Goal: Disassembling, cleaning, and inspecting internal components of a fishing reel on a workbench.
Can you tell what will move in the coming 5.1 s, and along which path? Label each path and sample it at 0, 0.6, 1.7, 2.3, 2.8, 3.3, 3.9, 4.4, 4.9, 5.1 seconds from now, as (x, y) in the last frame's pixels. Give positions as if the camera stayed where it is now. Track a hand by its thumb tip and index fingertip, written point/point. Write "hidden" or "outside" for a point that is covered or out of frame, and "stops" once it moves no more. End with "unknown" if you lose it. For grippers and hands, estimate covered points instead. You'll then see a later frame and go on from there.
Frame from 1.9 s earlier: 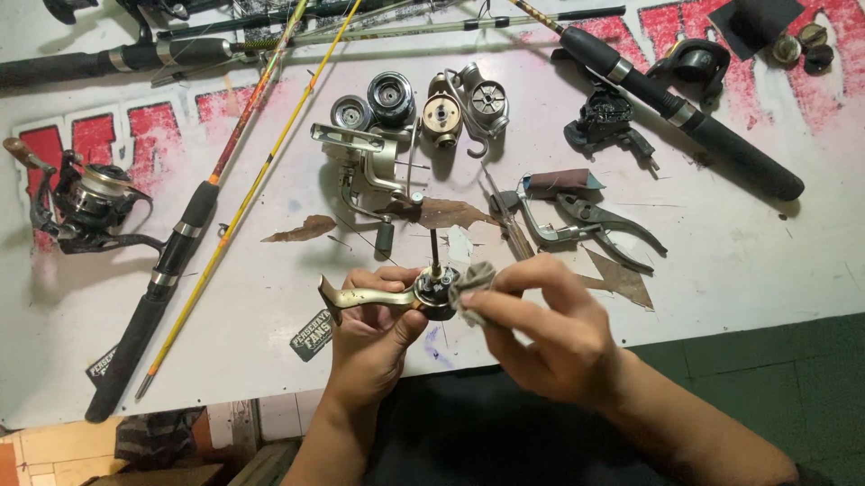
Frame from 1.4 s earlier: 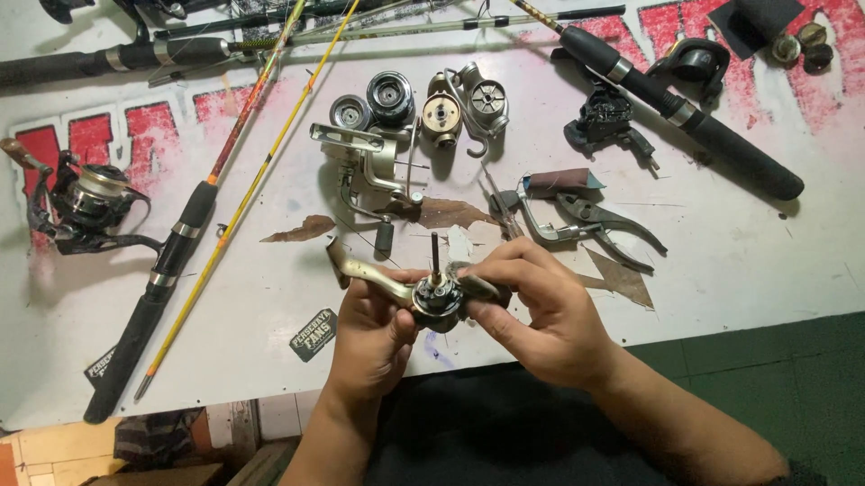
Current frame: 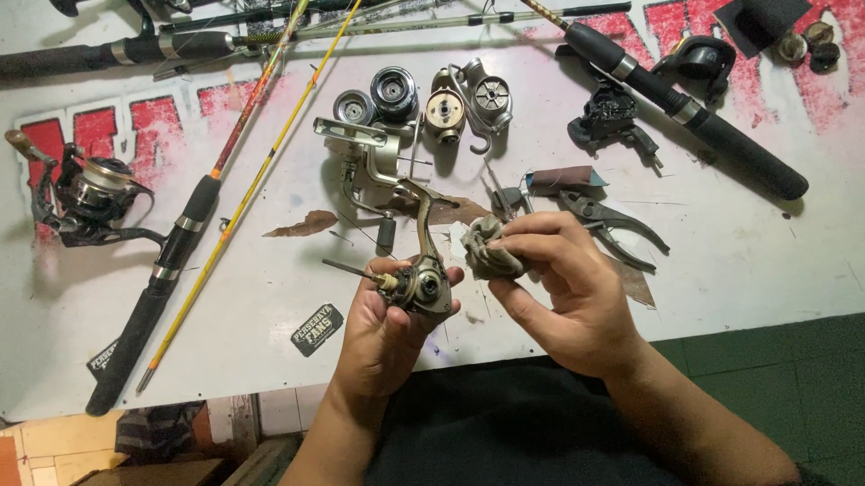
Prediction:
silver fishing reel body with shaft: (422, 283) (412, 282) (426, 287) (432, 284) (393, 273) (416, 293) (384, 282) (390, 288) (395, 282) (399, 283)
crumpled grey cloth: (491, 250) (491, 272) (479, 267) (484, 271) (486, 257) (475, 268) stops
clear-handled screwdriver: (501, 200) (501, 200) (501, 200) (501, 200) (501, 200) (516, 215) (510, 255) (506, 278) (504, 295) (497, 308)
left hand: (393, 316)/(401, 266) (379, 307)/(401, 257) (395, 318)/(412, 269) (398, 308)/(420, 260) (385, 301)/(373, 265) (427, 347)/(399, 289) (351, 312)/(375, 260) (343, 311)/(384, 258) (375, 319)/(378, 268) (413, 332)/(379, 278)
right hand: (496, 296)/(497, 250) (499, 298)/(495, 273) (495, 289)/(472, 266) (495, 294)/(475, 276) (490, 284)/(490, 254) (515, 234)/(534, 213) (533, 279)/(523, 256) (528, 304)/(518, 275) (530, 315)/(515, 294) (526, 327)/(508, 306)

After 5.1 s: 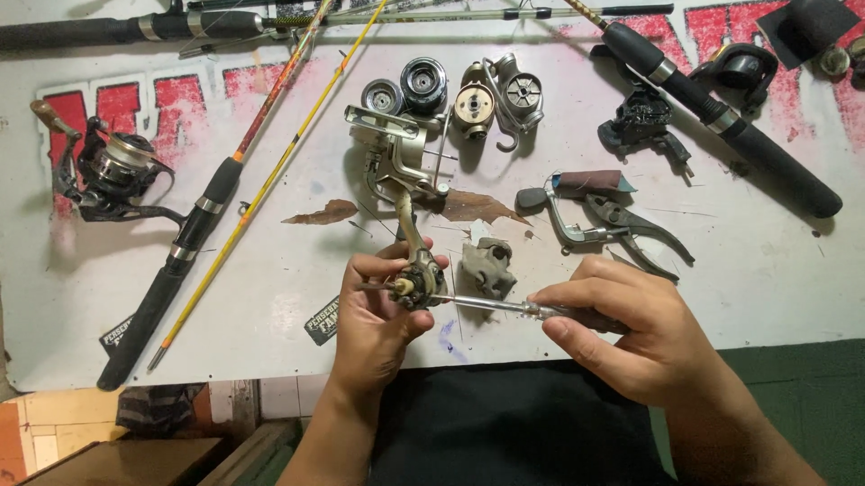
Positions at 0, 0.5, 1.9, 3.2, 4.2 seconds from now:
silver fishing reel body with shaft: (419, 277) (426, 282) (450, 278) (475, 284) (483, 301)
clear-handled screwdriver: (528, 309) (534, 308) (575, 235) (540, 210) (540, 210)
folded brown and blue sandpaper: (591, 182) (591, 182) (591, 182) (598, 255) (511, 282)
left hand: (432, 327)/(398, 270) (445, 329)/(407, 276) (460, 320)/(439, 265) (489, 328)/(466, 279) (490, 346)/(479, 288)
right hand: (549, 329)/(531, 307) (553, 324)/(538, 311) (574, 253)/(583, 239) (594, 278)/(582, 237) (535, 298)/(522, 278)

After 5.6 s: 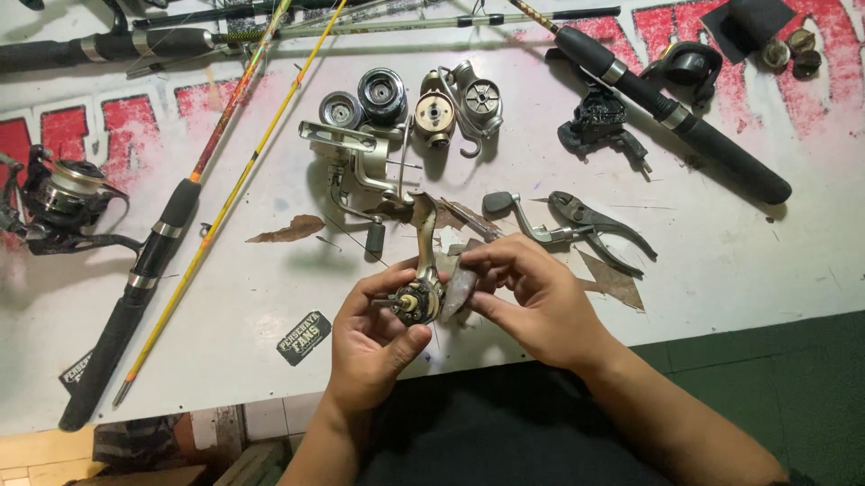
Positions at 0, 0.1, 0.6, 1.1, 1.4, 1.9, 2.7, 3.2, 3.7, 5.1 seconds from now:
silver fishing reel body with shaft: (420, 294) (416, 292) (421, 307) (427, 311) (429, 310) (433, 316) (433, 318) (434, 318) (437, 321) (451, 254)
folded brown and blue sandpaper: (459, 290) (455, 290) (468, 299) (475, 301) (483, 294) (458, 297) (477, 290) (477, 291) (476, 280) (470, 245)
left hand: (429, 336)/(413, 275) (422, 329)/(408, 272) (437, 350)/(414, 292) (444, 352)/(422, 298) (444, 350)/(422, 297) (447, 362)/(426, 304) (444, 362)/(428, 301) (443, 366)/(425, 303) (446, 367)/(430, 308) (461, 296)/(438, 212)
right hand: (473, 302)/(461, 264) (466, 300)/(458, 270) (502, 326)/(459, 282) (480, 319)/(483, 308) (486, 311)/(487, 292) (463, 320)/(447, 315) (466, 328)/(451, 315) (473, 331)/(448, 324) (466, 327)/(449, 315) (484, 269)/(467, 261)

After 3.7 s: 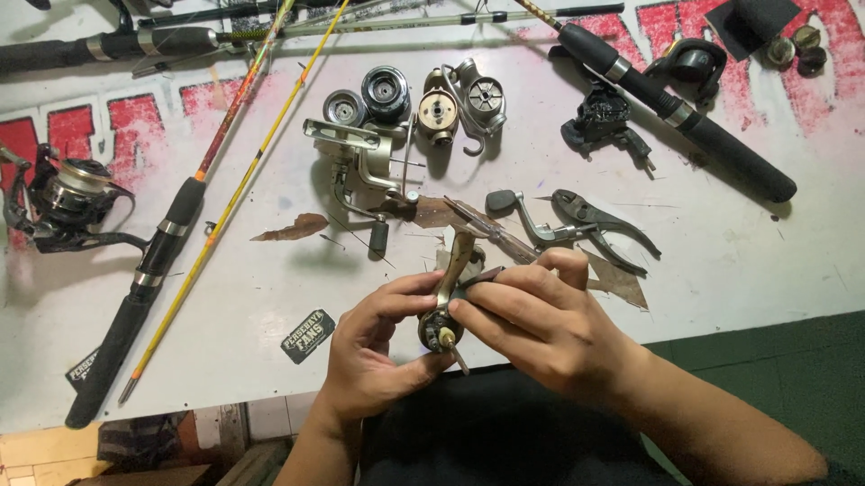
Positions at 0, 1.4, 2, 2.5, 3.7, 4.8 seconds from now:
silver fishing reel body with shaft: (441, 320) (454, 252) (467, 261) (481, 218) (469, 197) (465, 210)
folded brown and blue sandpaper: (480, 278) (474, 242) (489, 222) (503, 204) (490, 177) (485, 197)
left hand: (450, 366)/(434, 307) (465, 294)/(441, 209) (479, 291)/(474, 212) (485, 259)/(482, 168) (466, 242)/(460, 151) (473, 253)/(452, 194)
right hand: (470, 326)/(452, 314) (488, 267)/(471, 258) (497, 266)/(478, 255) (505, 247)/(498, 226) (500, 210)/(485, 190) (500, 225)/(483, 213)

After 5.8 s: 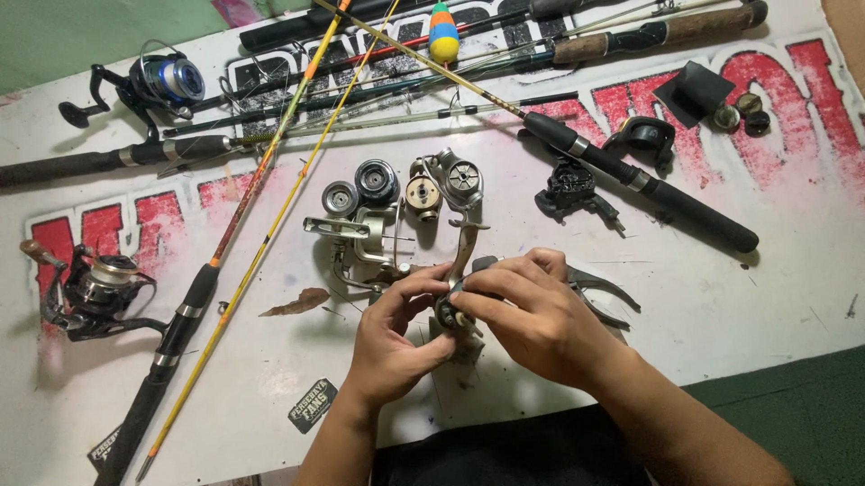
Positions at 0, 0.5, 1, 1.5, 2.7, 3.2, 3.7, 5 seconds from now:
silver fishing reel body with shaft: (453, 305) (450, 297) (443, 295) (418, 313) (446, 329) (433, 331) (422, 329) (423, 306)
folded brown and blue sandpaper: (457, 288) (460, 274) (456, 281) (478, 289) (474, 292) hidden hidden (470, 321)
left hand: (452, 342)/(449, 290) (449, 332)/(448, 278) (460, 321)/(426, 251) (431, 355)/(416, 268) (460, 365)/(437, 286) (452, 371)/(432, 287) (414, 368)/(418, 285) (441, 331)/(405, 276)
right hand: (481, 311)/(456, 300) (475, 298)/(456, 281) (470, 294)/(455, 295) (481, 313)/(474, 298) (493, 310)/(473, 300) (470, 326)/(447, 322) (467, 324)/(440, 314) (449, 334)/(449, 306)

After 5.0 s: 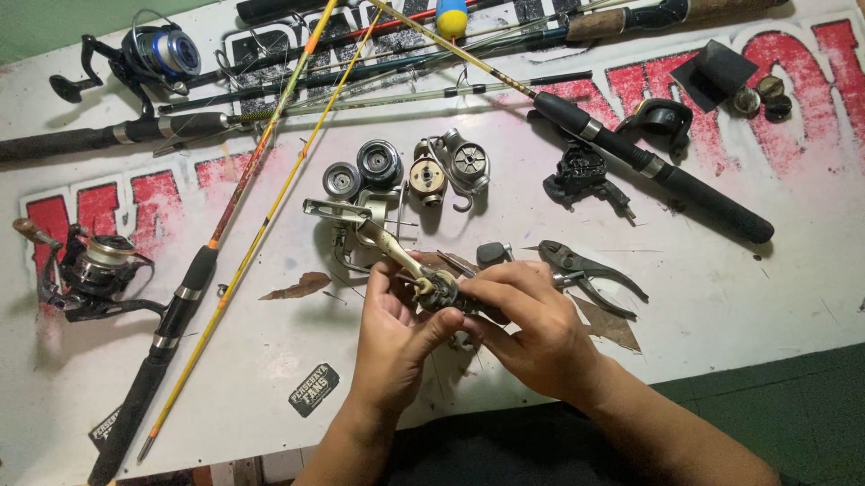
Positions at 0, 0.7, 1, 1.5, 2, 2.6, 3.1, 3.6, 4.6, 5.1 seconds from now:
folded brown and blue sandpaper: (484, 306) (495, 277) (466, 280) (464, 286) (463, 291) (468, 294) (463, 295) (457, 304) (475, 294) (465, 298)
left hand: (454, 316)/(418, 258) (419, 292)/(413, 276) (421, 295)/(416, 285) (420, 296)/(410, 287) (412, 296)/(400, 289) (397, 295)/(408, 280) (393, 295)/(409, 275) (389, 289)/(406, 282) (428, 326)/(401, 287) (444, 330)/(414, 295)
right hand: (462, 319)/(463, 290) (487, 290)/(474, 268) (467, 299)/(458, 291) (466, 315)/(452, 302) (464, 315)/(453, 306) (463, 320)/(449, 315) (458, 325)/(441, 320) (445, 342)/(434, 339) (484, 309)/(470, 301) (468, 321)/(457, 310)

